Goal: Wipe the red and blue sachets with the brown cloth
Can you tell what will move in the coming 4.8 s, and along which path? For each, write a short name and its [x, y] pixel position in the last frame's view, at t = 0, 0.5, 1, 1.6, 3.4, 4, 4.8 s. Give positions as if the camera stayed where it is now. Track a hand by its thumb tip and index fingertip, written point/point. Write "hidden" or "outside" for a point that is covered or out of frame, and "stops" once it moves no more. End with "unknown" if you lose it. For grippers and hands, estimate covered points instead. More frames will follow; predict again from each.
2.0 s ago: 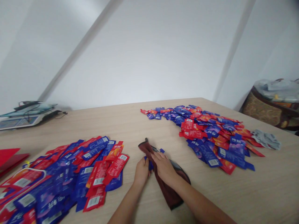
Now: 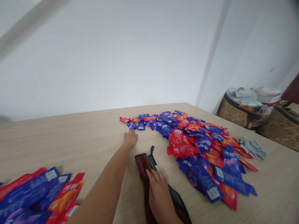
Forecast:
brown cloth: [156, 190] [156, 190] [153, 184] outside outside [156, 206] outside
blue sachet: [132, 126] [132, 126] [131, 127] [146, 188] [138, 196] [134, 201] [144, 194]
left hand: [136, 134]/[135, 131] [136, 140]/[134, 135] [137, 134]/[136, 131] outside/[147, 218] [135, 196]/[137, 197] [137, 205]/[135, 206] [129, 206]/[126, 196]
right hand: [154, 185]/[146, 171] [153, 186]/[146, 171] [152, 185]/[145, 171] [144, 205]/[131, 199] [142, 203]/[132, 187] [150, 195]/[139, 181] [141, 207]/[129, 192]

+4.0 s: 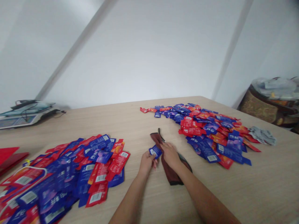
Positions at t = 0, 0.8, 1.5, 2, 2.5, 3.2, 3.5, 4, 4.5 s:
brown cloth: [169, 159] [162, 169] [173, 158] [173, 155] [171, 149] [171, 148] [170, 149] [165, 172] [166, 171]
blue sachet: [156, 151] [161, 150] [116, 142] hidden hidden hidden hidden hidden hidden
blue sachet: [157, 114] [157, 114] [157, 114] [157, 114] [157, 114] [156, 121] [158, 144] [158, 149] [160, 150]
left hand: [157, 154]/[156, 156] [152, 155]/[150, 150] [113, 147]/[111, 150] [150, 143]/[148, 141] [160, 127]/[158, 123] [160, 128]/[160, 124] [160, 154]/[162, 150] [155, 163]/[156, 154] [155, 163]/[153, 151]
right hand: [165, 153]/[157, 145] [160, 156]/[152, 148] [170, 149]/[165, 143] [170, 146]/[166, 139] [170, 139]/[166, 133] [170, 138]/[167, 131] [169, 138]/[165, 132] [160, 159]/[152, 153] [162, 157]/[154, 154]

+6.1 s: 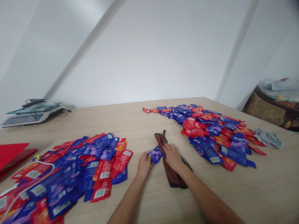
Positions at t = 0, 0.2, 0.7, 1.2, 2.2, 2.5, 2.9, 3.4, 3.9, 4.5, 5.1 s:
brown cloth: [171, 162] [174, 163] [173, 162] [175, 163] [176, 161] [177, 161] [177, 161] [167, 175] [170, 179] [182, 162] [182, 161]
red sachet: hidden hidden hidden hidden hidden [188, 124] [182, 125] [153, 139] [154, 139] [154, 137] [162, 143]
red sachet: hidden hidden hidden hidden hidden hidden hidden [171, 144] [184, 141] stops
left hand: [152, 154]/[153, 155] [152, 152]/[153, 155] [151, 153]/[152, 154] [151, 153]/[152, 153] [132, 148]/[133, 148] [145, 150]/[145, 149] [146, 150]/[147, 150] [145, 150]/[146, 150] [148, 144]/[148, 138] [155, 148]/[154, 144] [158, 149]/[157, 143]
right hand: [167, 155]/[161, 148] [170, 152]/[163, 144] [170, 153]/[163, 145] [171, 153]/[163, 148] [171, 149]/[166, 144] [178, 142]/[178, 134] [185, 136]/[180, 129] [161, 149]/[154, 142] [158, 168]/[149, 163] [179, 153]/[172, 145] [180, 148]/[173, 141]

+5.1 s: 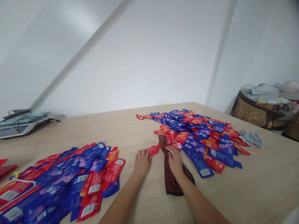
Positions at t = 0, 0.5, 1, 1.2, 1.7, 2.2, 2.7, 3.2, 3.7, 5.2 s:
brown cloth: [173, 167] [171, 170] [163, 181] [171, 171] [160, 182] [158, 191] [159, 187] [169, 172] stops
red sachet: [154, 150] [156, 162] [152, 165] [154, 161] [148, 168] [156, 159] [157, 158] [151, 162] [152, 162] [120, 150]
left hand: [150, 157]/[150, 150] [149, 171]/[151, 167] [146, 170]/[150, 166] [148, 166]/[149, 167] [146, 163]/[147, 166] [145, 164]/[147, 166] [146, 163]/[146, 166] [149, 165]/[148, 162] [143, 166]/[145, 159] [122, 158]/[118, 157]
right hand: [171, 154]/[165, 147] [166, 163]/[160, 155] [157, 168]/[150, 161] [167, 160]/[162, 152] [155, 170]/[148, 159] [154, 172]/[146, 161] [156, 171]/[148, 160] [167, 158]/[161, 150] [167, 157]/[162, 149] [167, 158]/[160, 151]

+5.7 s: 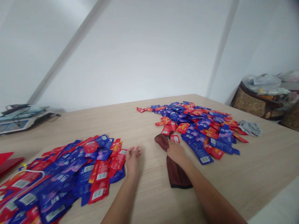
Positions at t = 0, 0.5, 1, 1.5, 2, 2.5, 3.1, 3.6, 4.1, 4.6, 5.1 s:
brown cloth: [176, 162] [170, 158] [170, 158] [165, 168] [171, 157] [174, 153] [162, 171] [172, 159] [173, 158] [169, 161] [163, 169]
red sachet: [174, 139] [155, 149] [157, 147] [155, 149] [153, 152] [145, 144] [161, 148] [155, 153] [154, 152] [153, 154] [150, 159]
left hand: [136, 148]/[134, 148] [151, 156]/[150, 148] [153, 158]/[155, 153] [151, 154]/[153, 153] [149, 155]/[147, 158] [147, 156]/[149, 156] [148, 158]/[149, 153] [148, 157]/[147, 152] [147, 154]/[145, 151] [148, 156]/[146, 150] [148, 157]/[147, 150]
right hand: [169, 149]/[166, 140] [170, 147]/[165, 136] [167, 149]/[160, 143] [160, 155]/[154, 148] [169, 147]/[162, 141] [175, 141]/[172, 134] [157, 157]/[150, 147] [170, 148]/[163, 141] [170, 148]/[163, 143] [164, 154]/[156, 147] [159, 157]/[150, 152]

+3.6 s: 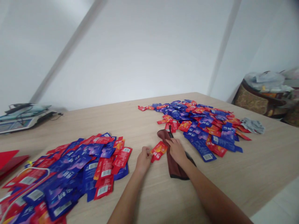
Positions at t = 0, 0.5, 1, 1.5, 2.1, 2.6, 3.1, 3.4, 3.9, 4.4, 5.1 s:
brown cloth: [175, 156] [176, 156] [172, 159] [166, 166] [167, 169] [175, 155] [178, 151] [179, 150] [179, 149] [167, 170] [175, 154]
red sachet: [159, 151] [158, 150] [156, 151] [154, 157] [154, 158] [158, 152] [114, 145] stops
red sachet: [169, 127] [169, 127] [169, 127] [169, 127] [169, 127] [169, 127] [169, 127] [169, 127] [165, 130] [161, 145] [160, 146]
left hand: [151, 154]/[150, 150] [150, 152]/[148, 148] [151, 153]/[149, 148] [151, 154]/[150, 148] [152, 154]/[151, 148] [157, 156]/[156, 155] [134, 145]/[135, 147] [163, 137]/[163, 135] [168, 141]/[168, 135] [154, 160]/[154, 153] [159, 159]/[160, 151]
right hand: [173, 146]/[166, 138] [173, 146]/[166, 140] [167, 151]/[159, 145] [163, 155]/[153, 149] [163, 155]/[153, 149] [172, 145]/[165, 140] [182, 139]/[178, 133] [185, 138]/[183, 131] [185, 137]/[184, 131] [158, 158]/[152, 153] [172, 144]/[166, 138]

